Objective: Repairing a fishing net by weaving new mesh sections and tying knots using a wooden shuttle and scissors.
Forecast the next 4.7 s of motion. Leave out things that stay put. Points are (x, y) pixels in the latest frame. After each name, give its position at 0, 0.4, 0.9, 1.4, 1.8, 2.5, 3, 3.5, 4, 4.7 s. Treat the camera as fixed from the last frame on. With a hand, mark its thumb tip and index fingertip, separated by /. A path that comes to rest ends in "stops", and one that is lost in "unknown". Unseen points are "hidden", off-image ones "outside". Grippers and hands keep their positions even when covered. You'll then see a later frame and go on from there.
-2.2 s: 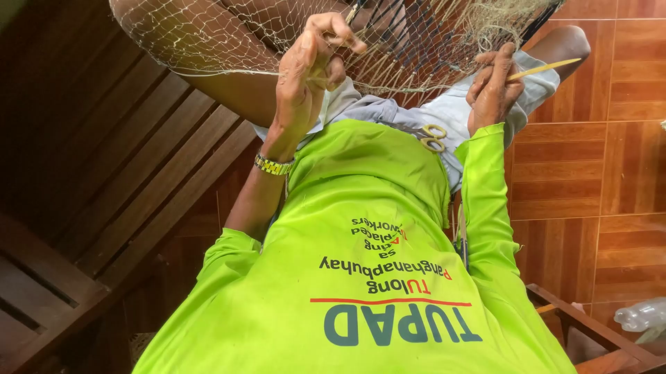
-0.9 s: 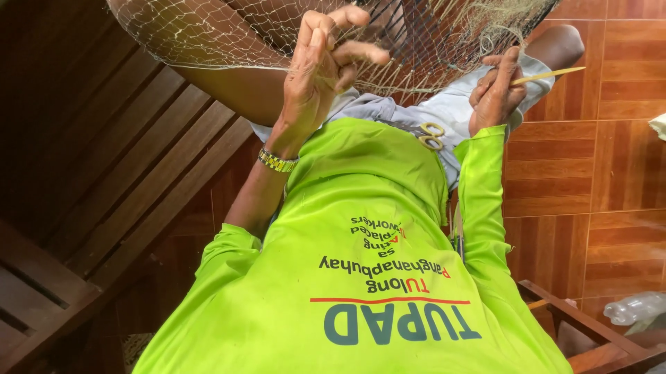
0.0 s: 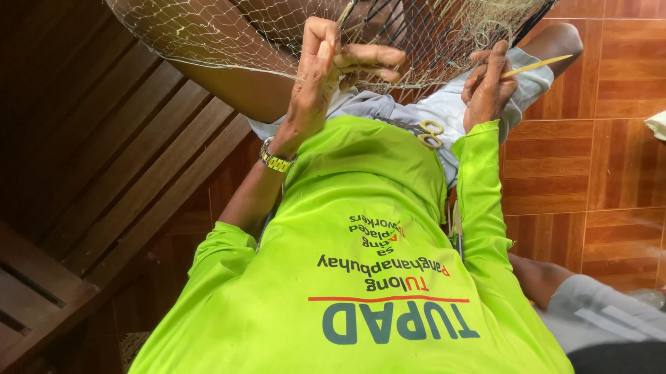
pale mesh fishing net: (349, 34) (346, 34) (349, 29) (359, 32) (364, 40) (388, 57) (359, 36) (355, 35) (351, 36) (350, 40)
wooden netting shuttle: (522, 70) (527, 74) (541, 84) (558, 94) (590, 106) (650, 146) (572, 77) (556, 68) (538, 71) (557, 78)
left hand: (328, 48)/(340, 46) (307, 34)/(318, 38) (290, 17)/(298, 14) (334, 41)/(342, 24) (318, 62)/(322, 62) (407, 98)/(409, 99) (372, 65)/(375, 71) (360, 47)/(376, 48) (349, 42)/(361, 48) (371, 48)/(371, 57)
right hand: (504, 47)/(472, 58) (510, 49)/(480, 61) (525, 57)/(496, 68) (544, 64)/(512, 74) (578, 71)/(541, 77) (654, 106)/(619, 102) (553, 47)/(521, 56) (534, 43)/(502, 52) (504, 50)/(489, 59) (531, 51)/(513, 58)

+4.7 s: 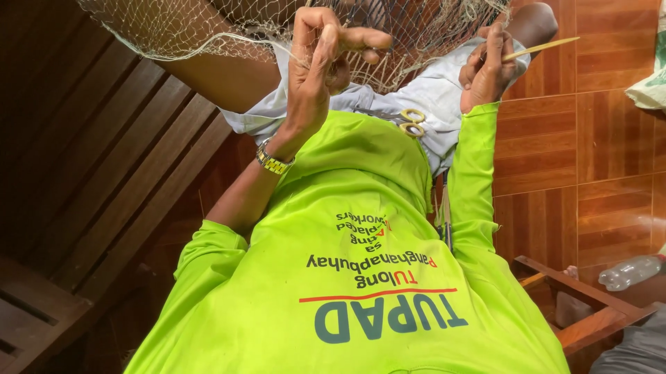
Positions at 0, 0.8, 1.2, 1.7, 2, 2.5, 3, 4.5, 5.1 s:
pale mesh fishing net: (317, 29) (318, 26) (309, 26) (297, 32) (291, 33) (290, 34) (291, 39) (287, 48) (288, 52)
wooden netting shuttle: (527, 51) (513, 50) (488, 73) (414, 120) (410, 121) (470, 130) (437, 148) (439, 122) (438, 127)
scissors with cream handles: (398, 117) (398, 117) (398, 117) (399, 123) (400, 126) (426, 132) (387, 121) (379, 111) (378, 112)
left hand: (331, 30)/(333, 40) (332, 36)/(336, 48) (325, 29)/(331, 46) (311, 31)/(318, 43) (310, 40)/(324, 45) (301, 40)/(324, 41) (311, 42)/(347, 39) (309, 46)/(325, 50) (302, 44)/(348, 37)
right hand: (499, 27)/(483, 35) (477, 31)/(466, 37) (453, 64)/(453, 59) (405, 125)/(406, 115) (407, 134)/(403, 112) (434, 155)/(470, 171) (389, 145)/(396, 117) (386, 139)/(388, 110) (386, 139)/(389, 111)

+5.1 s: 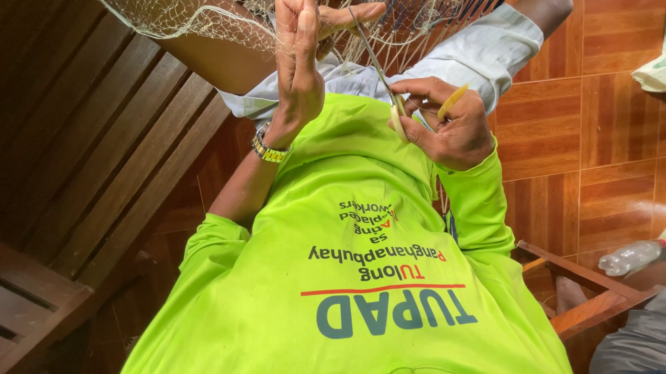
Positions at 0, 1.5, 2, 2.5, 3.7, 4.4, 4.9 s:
wooden netting shuttle: (447, 106) (444, 104) (445, 103) (445, 103) (464, 104) (466, 68) (465, 70)
scissors with cream handles: (387, 87) (384, 86) (383, 86) (383, 87) (392, 88) (412, 79) (402, 82)
left hand: (306, 11)/(356, 5) (311, 26)/outside (307, 14)/(342, 13) (314, 16)/(342, 11) (305, 16)/(332, 18) (312, 12)/(338, 19) (309, 24)/outside
right hand: (392, 119)/(396, 89) (389, 115)/(391, 86) (390, 115)/(392, 86) (389, 117)/(391, 87) (397, 127)/(397, 100) (424, 105)/(385, 99) (422, 108)/(384, 104)

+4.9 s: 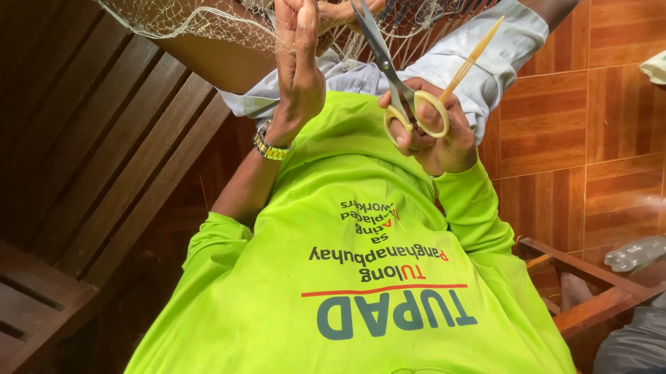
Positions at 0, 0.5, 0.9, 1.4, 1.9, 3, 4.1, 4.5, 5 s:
pale mesh fishing net: (291, 21) (297, 20) (296, 24) (285, 24) (283, 24) (270, 35) (273, 36) (278, 22) (279, 17)
wooden netting shuttle: (466, 65) (470, 61) (467, 61) (445, 123) (447, 114) (432, 114) (434, 106) (497, 95) (448, 87)
scissors with cream handles: (395, 81) (397, 76) (392, 80) (400, 79) (400, 70) (402, 69) (407, 67) (417, 81) (371, 81)
left hand: (308, 20)/outside (313, 16)/outside (315, 11)/(345, 11) (306, 25)/outside (293, 44)/(304, 29) (315, 38)/(327, 39) (317, 35)/(344, 26) (297, 26)/outside (297, 5)/(320, 12)
right hand: (422, 105)/(384, 101) (425, 97)/(385, 94) (414, 103)/(381, 96) (410, 117)/(414, 83) (409, 97)/(412, 72) (406, 106)/(420, 72) (416, 88)/(422, 70) (415, 123)/(419, 88) (387, 123)/(369, 102)

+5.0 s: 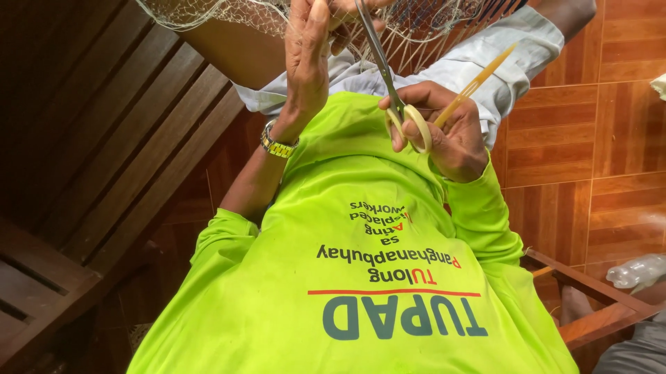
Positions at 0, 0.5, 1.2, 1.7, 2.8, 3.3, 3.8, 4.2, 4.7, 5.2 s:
pale mesh fishing net: (302, 16) (299, 14) (296, 14) (299, 15) (302, 5) outside outside outside outside outside
wooden netting shuttle: (466, 92) (467, 98) (456, 95) (454, 94) (437, 119) (461, 90) (457, 12) outside (493, 41) (498, 49)
scissors with cream handles: (389, 83) (393, 80) (379, 81) (378, 80) (394, 93) (446, 89) hidden hidden hidden hidden
left hand: (321, 5)/(342, 12) (320, 7)/(330, 1) (322, 6)/(327, 22) (328, 9)/(335, 19) (315, 14)/outside outside outside outside outside outside
right hand: (403, 125)/(385, 104) (408, 122)/(388, 100) (388, 121)/(384, 95) (390, 119)/(385, 91) (407, 123)/(409, 96) (449, 119)/(456, 95) (431, 13)/(391, 67) outside (455, 39)/(451, 37) (452, 52)/(449, 50)

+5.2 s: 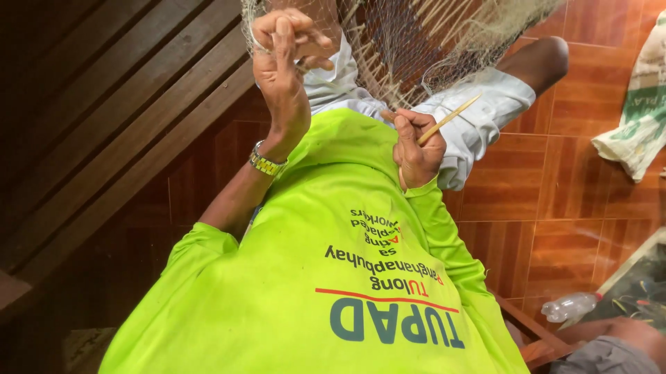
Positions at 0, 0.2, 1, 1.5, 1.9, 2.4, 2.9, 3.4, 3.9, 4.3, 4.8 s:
pale mesh fishing net: (401, 36) (398, 30) (380, 43) (384, 54) (366, 59) (369, 63) (380, 37) (375, 65) (373, 66) (371, 62) (371, 58)
wooden netting shuttle: (441, 124) (438, 117) (419, 120) (416, 119) (414, 144) (506, 121) (413, 48) (467, 74) stops
left hand: (283, 30)/(296, 25) (287, 36)/(300, 27) (273, 22)/(290, 23) (305, 45)/(300, 61) (292, 49)/(295, 66) (293, 55)/(289, 75) (300, 58)/(297, 73) (294, 50)/(297, 63) (295, 50)/(298, 60) (289, 49)/(296, 56) (287, 52)/(288, 66)
right hand: (402, 120)/(401, 116) (399, 115)/(399, 113) (379, 116)/(379, 117) (375, 118)/(378, 115) (399, 141)/(410, 162) (448, 117)/(432, 103) (372, 62)/(354, 62) (419, 48)/(408, 56) (421, 54)/(415, 56) (419, 53)/(413, 52) (415, 55)/(409, 55)

